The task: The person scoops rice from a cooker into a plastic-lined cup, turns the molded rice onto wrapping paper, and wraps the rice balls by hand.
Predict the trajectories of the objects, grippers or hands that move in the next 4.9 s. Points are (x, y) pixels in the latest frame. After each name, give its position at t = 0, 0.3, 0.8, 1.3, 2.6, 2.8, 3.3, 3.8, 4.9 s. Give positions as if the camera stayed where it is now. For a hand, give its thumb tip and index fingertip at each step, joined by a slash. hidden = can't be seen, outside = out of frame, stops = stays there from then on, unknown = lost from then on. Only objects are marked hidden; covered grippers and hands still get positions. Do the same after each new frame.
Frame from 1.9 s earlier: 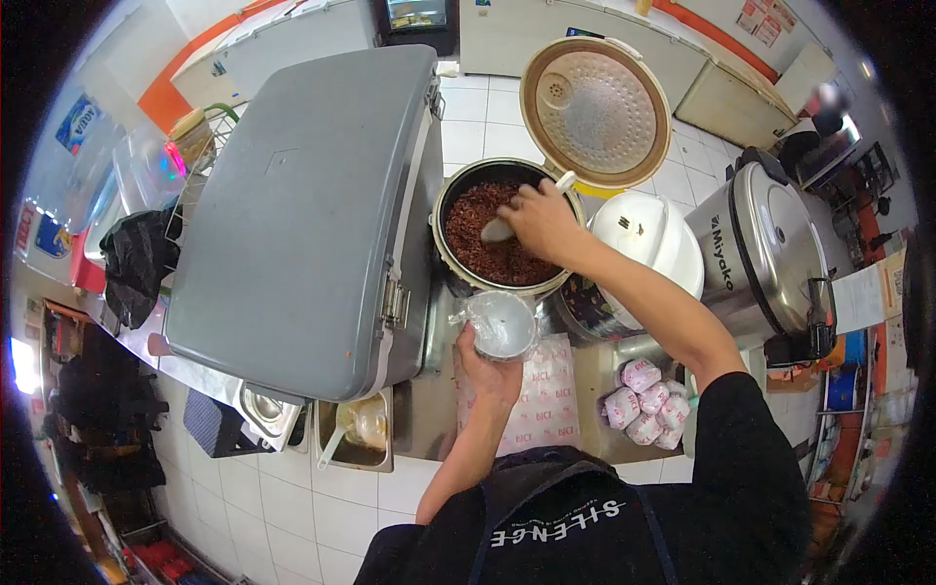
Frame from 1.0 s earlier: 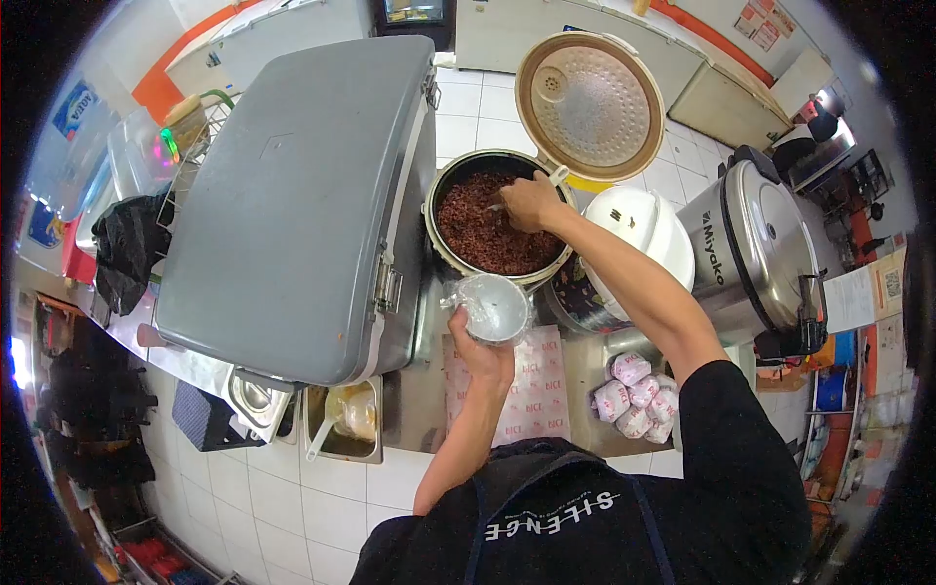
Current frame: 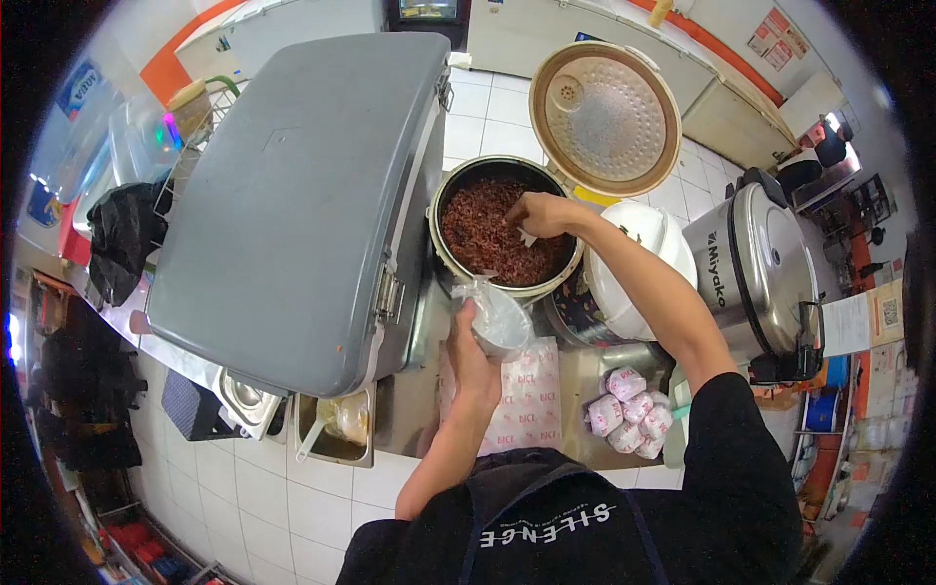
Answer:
white rice paddle: (526, 233) (541, 192) (554, 181) (514, 250) (565, 186) (546, 214) (509, 227) (497, 217) (505, 250)
plastic-lined cup: (499, 319) (475, 261) (492, 244) (469, 335) (497, 239) (487, 246) (484, 226) (480, 220) (465, 366)
molded red rice portion: hidden hidden (497, 247) (470, 338) (498, 237) (488, 244) hidden hidden (465, 366)
left hand: (459, 302)/(477, 291) (450, 239)/(444, 240) (443, 241)/(459, 218) (420, 340)/(441, 312) (446, 245)/(472, 211) (434, 254)/(459, 218) (450, 234)/(476, 208) (472, 220)/(460, 209) (411, 357)/(455, 335)
right hand: (529, 228)/(508, 221) (553, 181)/(529, 173) (587, 192)/(573, 165) (517, 250)/(520, 237) (599, 199)/(586, 162) (576, 245)/(567, 213) (547, 261)/(532, 231) (528, 242)/(522, 221) (516, 261)/(525, 246)

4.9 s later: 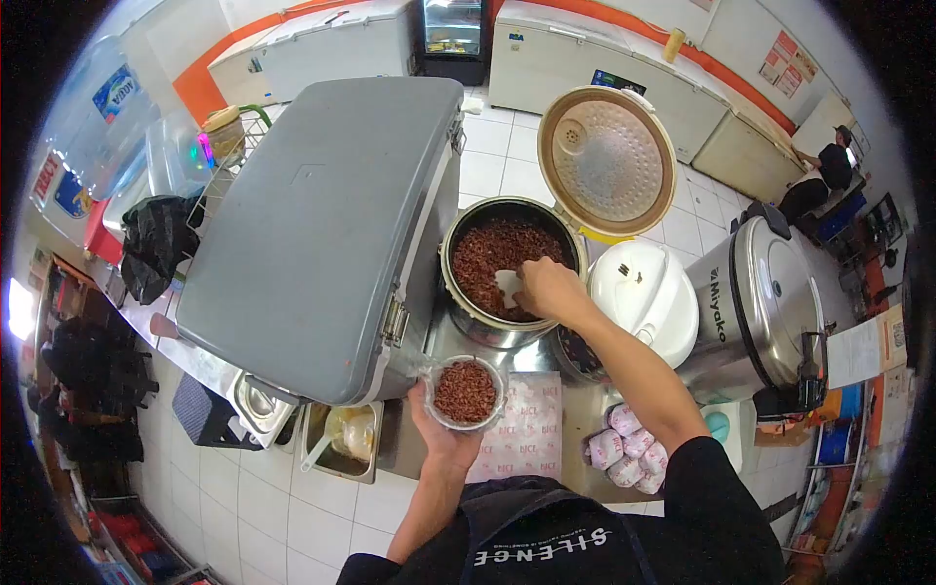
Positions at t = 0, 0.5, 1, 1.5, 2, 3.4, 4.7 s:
white rice paddle: (510, 287) (537, 264) (569, 247) (509, 309) (506, 284) (522, 298) (522, 298)
plastic-lined cup: (465, 392) (475, 328) (508, 279) (499, 292) (483, 284) (542, 435) (657, 390)
molded red rice portion: (465, 392) (477, 329) (512, 278) (517, 275) (480, 298) (543, 440) (500, 440)
left hand: (415, 380)/(458, 363) (431, 322)/(463, 302) (467, 279)/(491, 254) (462, 298)/(499, 271) (450, 302)/(476, 268) (482, 469)/(461, 436) (486, 482)/(482, 476)
right hand: (520, 297)/(529, 284) (542, 276)/(547, 254) (603, 281)/(596, 233) (534, 338)/(536, 316) (528, 325)/(529, 299) (576, 433)/(553, 417) (678, 406)/(691, 404)

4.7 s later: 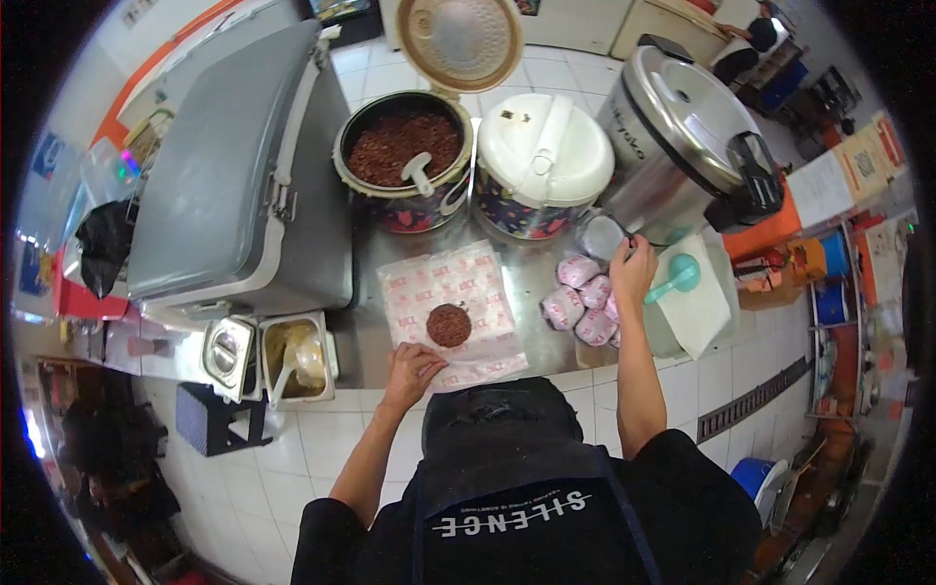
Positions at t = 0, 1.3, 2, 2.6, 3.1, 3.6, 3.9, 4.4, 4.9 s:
pink-printed rice wrapper: (450, 317) (446, 320) (443, 313) (449, 332) (449, 335) (447, 324) (451, 331) (450, 331) (444, 335)
left hand: (443, 367)/(438, 362) (434, 356)/(428, 344) (454, 365)/(459, 346) (452, 365)/(457, 350) (437, 361)/(443, 349) (425, 332)/(415, 318) (425, 334)/(422, 326) (435, 334)/(434, 319) (420, 327)/(426, 315)
right hand: (623, 240)/(638, 237) (491, 316)/(499, 315) (456, 276)/(449, 266) (470, 350)/(453, 339) (478, 362)/(466, 348) (474, 307)/(473, 300) (476, 317)/(474, 314) (466, 323)/(454, 312) (463, 343)/(450, 325)

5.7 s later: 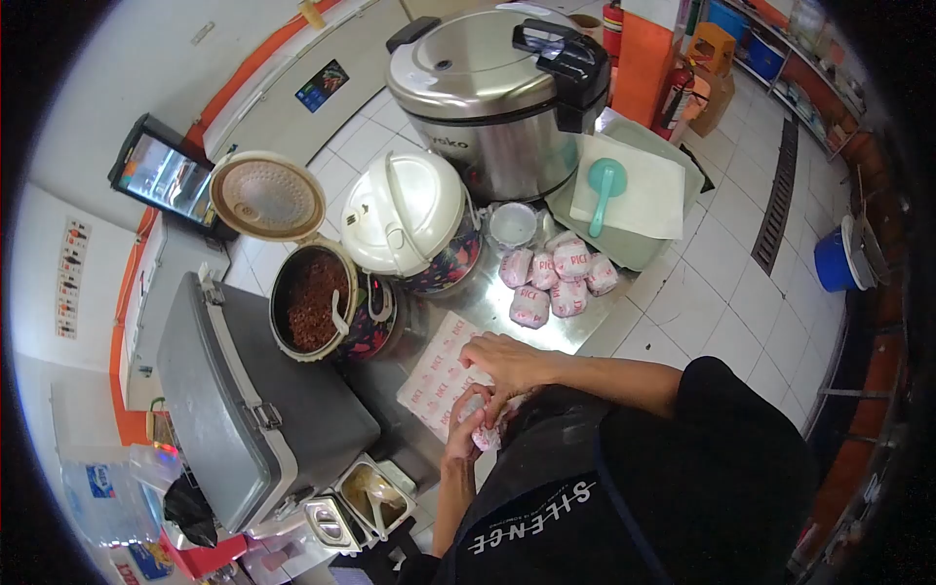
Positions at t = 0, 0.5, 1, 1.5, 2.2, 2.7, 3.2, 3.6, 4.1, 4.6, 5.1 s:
white rice paddle: (336, 312) (336, 312) (336, 312) (336, 312) (326, 303) (292, 322) (326, 311) (305, 294) (323, 269) (304, 307) (288, 287)
plastic-lined cup: (512, 225) (512, 225) (512, 225) (501, 220) (400, 384) (375, 347) (362, 343) stops
pink-printed rice wrapper: (487, 431) (577, 283) (619, 235) (626, 241) stops
left hand: (479, 406)/(490, 399) (470, 357)/(497, 340) (442, 387)/(449, 379) (441, 384)/(447, 376) (368, 402)/(381, 378) (340, 364)/(356, 342) (331, 361)/(345, 337) (335, 368)/(346, 349) stops
right hand: (485, 409)/(469, 363) (576, 283)/(587, 265) (599, 193)/(625, 187) (488, 248)/(513, 200) (324, 297)/(325, 293) (284, 318)/(288, 312) (325, 304)/(322, 298) (298, 295)/(298, 291) (319, 280)/(319, 277) (296, 308)/(300, 305) (284, 289)/(284, 287)

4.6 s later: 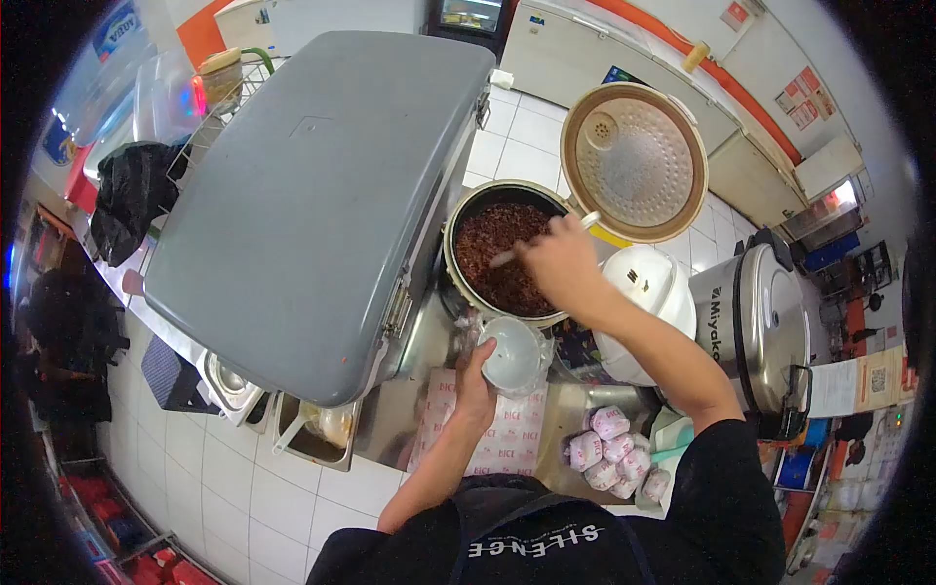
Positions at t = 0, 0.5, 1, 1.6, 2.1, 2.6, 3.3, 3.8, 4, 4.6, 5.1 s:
white rice paddle: (519, 252) (527, 213) (519, 233) (532, 214) (551, 253) (551, 227) (523, 259) (567, 222) (543, 230) (524, 279) (522, 256)
plastic-lined cup: (510, 354) (512, 355) (513, 349) (514, 348) (514, 345) (501, 349) (496, 335) (497, 263) (501, 228) (463, 355) (470, 303)
left hand: (490, 342)/(496, 331) (490, 342)/(495, 332) (488, 335)/(505, 326) (486, 335)/(502, 327) (486, 339)/(505, 330) (474, 336)/(482, 331) (458, 315)/(477, 308) (482, 243)/(460, 250) (518, 211)/(491, 227) (415, 362)/(443, 331) (425, 303)/(446, 283)
right hand: (531, 257)/(530, 255) (537, 221)/(535, 216) (516, 244)/(517, 245) (532, 218)/(533, 222) (528, 267)/(532, 270) (565, 238)/(561, 223) (540, 267)/(526, 257) (584, 223)/(565, 209) (569, 269)/(564, 235) (529, 288)/(534, 277) (537, 256)/(532, 243)

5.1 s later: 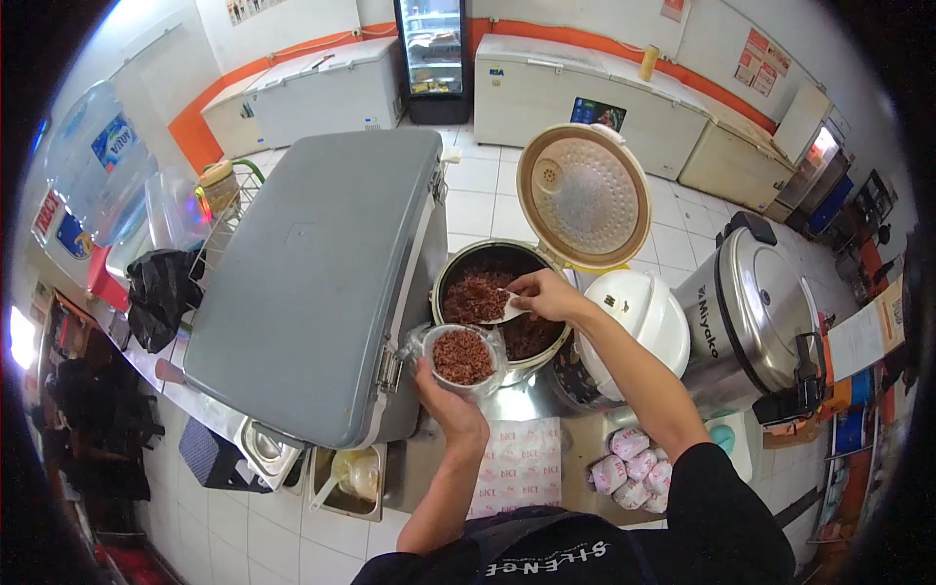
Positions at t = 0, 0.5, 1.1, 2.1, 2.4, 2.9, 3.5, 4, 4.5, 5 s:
white rice paddle: (505, 307) (506, 285) (499, 318) (493, 320) (523, 278) (557, 265) (509, 308) (514, 322) (519, 329) (519, 329)
plastic-lined cup: (461, 357) (491, 302) (491, 313) (457, 401) (475, 342) (510, 310) (496, 312) (496, 414) (530, 484) (496, 480)
left hand: (416, 362)/(435, 343) (463, 297)/(477, 290) (452, 317)/(482, 291) (414, 403)/(442, 380) (432, 341)/(457, 320) (469, 311)/(493, 288) (456, 310)/(481, 286) (451, 414)/(479, 386) (489, 512)/(461, 474) (488, 515)/(458, 469)
right hand: (514, 304)/(510, 293) (539, 322)/(524, 289) (517, 359)/(510, 328) (496, 327)/(504, 316) (529, 294)/(535, 270) (584, 289)/(575, 265) (542, 330)/(531, 314) (546, 371)/(532, 360) (556, 467)/(537, 459) (486, 491)/(492, 470)

